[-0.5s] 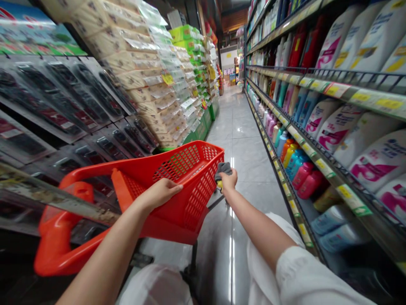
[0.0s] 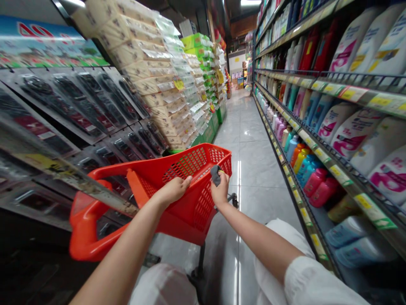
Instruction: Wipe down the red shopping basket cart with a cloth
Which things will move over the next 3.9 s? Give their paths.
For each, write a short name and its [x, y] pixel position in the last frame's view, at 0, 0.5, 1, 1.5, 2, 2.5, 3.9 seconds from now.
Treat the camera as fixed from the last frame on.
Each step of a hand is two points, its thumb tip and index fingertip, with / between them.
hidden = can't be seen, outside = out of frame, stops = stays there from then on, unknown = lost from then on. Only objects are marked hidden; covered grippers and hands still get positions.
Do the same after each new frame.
red shopping basket cart: [178, 193] [173, 192] [161, 204] [129, 237] [128, 236] [130, 230] [131, 214]
gray and yellow cloth: [216, 175] [187, 199] [204, 179] [181, 197] [201, 183] [198, 191] [168, 218]
left hand: [195, 179]/[184, 192] [186, 168]/[188, 190] [168, 194]/[173, 198] [13, 215]/[87, 222] [20, 213]/[86, 232] [38, 202]/[99, 222] [64, 180]/[104, 203]
right hand: [214, 183]/[215, 172] [196, 204]/[185, 195] [212, 188]/[200, 176] [188, 206]/[174, 200] [210, 192]/[196, 180] [196, 199]/[192, 196] [170, 238]/[159, 223]

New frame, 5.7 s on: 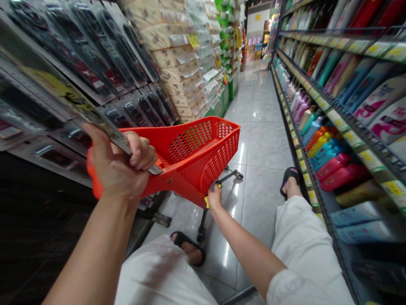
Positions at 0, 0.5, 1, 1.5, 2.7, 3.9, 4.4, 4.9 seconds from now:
red shopping basket cart: [184, 165] [178, 161] [177, 164] [177, 166] [159, 174] [166, 175] [165, 170] [167, 170]
gray and yellow cloth: hidden [205, 186] [220, 151] [211, 163] [186, 157] [179, 184] [214, 199] [217, 194]
left hand: [67, 111]/[137, 157] [82, 115]/[129, 154] [82, 116]/[131, 156] [83, 116]/[132, 154] [78, 124]/[125, 159] [84, 117]/[132, 155] [95, 124]/[136, 157] [96, 125]/[134, 159]

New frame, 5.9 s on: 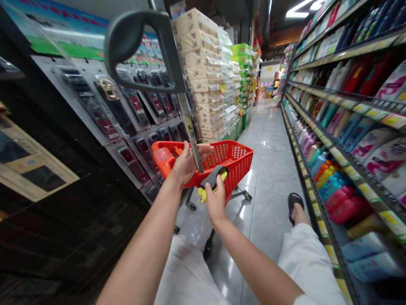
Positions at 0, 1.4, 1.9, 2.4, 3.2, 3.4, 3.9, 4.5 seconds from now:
red shopping basket cart: [213, 168] [209, 172] [208, 178] [203, 184] [201, 185] [201, 184] [202, 179] [207, 179]
gray and yellow cloth: hidden [210, 172] [192, 136] [184, 86] [101, 86] [161, 98] [157, 74] [184, 133]
left hand: [187, 140]/[209, 147] [174, 140]/[197, 154] [177, 143]/[196, 154] [185, 153]/[193, 159] [191, 159]/[194, 161] [192, 159]/[196, 162] [193, 158]/[196, 162] [176, 142]/[195, 154]

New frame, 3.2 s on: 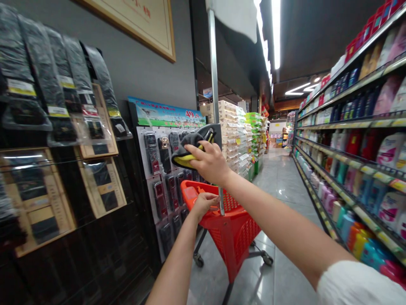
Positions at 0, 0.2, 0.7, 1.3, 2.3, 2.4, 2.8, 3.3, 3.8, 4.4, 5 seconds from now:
red shopping basket cart: [227, 222] [228, 221] [228, 216] [231, 218] [234, 213] [234, 210] [236, 212] [240, 208] [243, 210] stops
gray and yellow cloth: [189, 152] [212, 157] [212, 145] [218, 177] [240, 222] [238, 221] [242, 218] [260, 207] [260, 208] [244, 220] [251, 221]
left hand: [223, 197]/[222, 200] [223, 198]/[223, 201] [223, 197]/[223, 201] [210, 183]/[223, 194] [217, 184]/[226, 197] [217, 184]/[226, 197] [221, 186]/[226, 196] [230, 198]/[229, 197] stops
right hand: [192, 163]/[191, 164] [212, 163]/[213, 165] [216, 154]/[212, 152] [223, 187]/[219, 187] [235, 232]/[236, 219] [230, 236]/[232, 219] [238, 232]/[239, 216] [262, 216]/[256, 204] [259, 219]/[256, 205] [243, 234]/[240, 221] [246, 231]/[247, 219]

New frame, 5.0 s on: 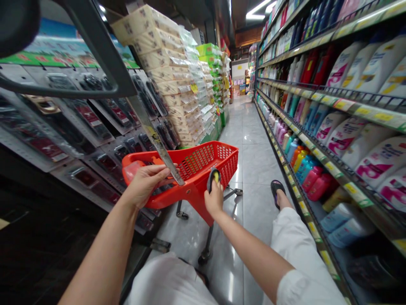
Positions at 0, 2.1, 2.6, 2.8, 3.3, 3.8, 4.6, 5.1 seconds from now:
red shopping basket cart: [195, 178] [197, 169] [202, 165] [201, 165] [197, 166] [195, 162] [189, 167] [188, 169]
gray and yellow cloth: [214, 179] [219, 177] [225, 164] [216, 175] [214, 185] [209, 176] [214, 164] [207, 164]
left hand: [174, 170]/[177, 167] [177, 164]/[179, 163] [175, 161]/[175, 160] [176, 161]/[176, 160] [181, 160]/[181, 158] [194, 148]/[195, 149] [159, 154]/[161, 154] [159, 159]/[165, 158]
right hand: [210, 190]/[210, 178] [219, 175]/[222, 166] [223, 166]/[229, 159] [216, 182]/[218, 170] [214, 192]/[216, 181] [209, 187]/[209, 174] [211, 171]/[211, 159] [211, 172]/[207, 157]

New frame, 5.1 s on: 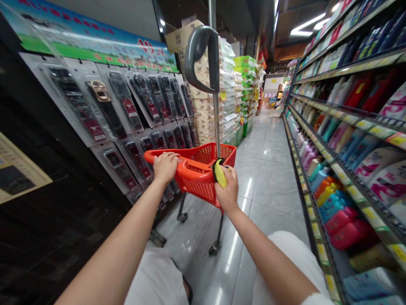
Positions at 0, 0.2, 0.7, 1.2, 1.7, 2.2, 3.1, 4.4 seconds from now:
red shopping basket cart: [200, 172] [203, 171] [206, 171] [209, 173] [212, 172] [207, 171] [201, 176] [206, 174]
gray and yellow cloth: [219, 173] [230, 171] [252, 163] [257, 162] [241, 162] [237, 168] [234, 155] [242, 167]
left hand: [175, 157]/[181, 157] [182, 157]/[185, 157] [194, 158]/[195, 160] [191, 160]/[186, 170] [203, 163]/[197, 173] [210, 161]/[205, 171] [192, 161]/[195, 176] [201, 159]/[202, 177]
right hand: [221, 182]/[220, 165] [228, 180]/[227, 165] [249, 172]/[255, 156] [253, 174]/[252, 157] [251, 172]/[241, 159] [236, 177]/[239, 161] [237, 163]/[233, 154] [238, 179]/[243, 162]

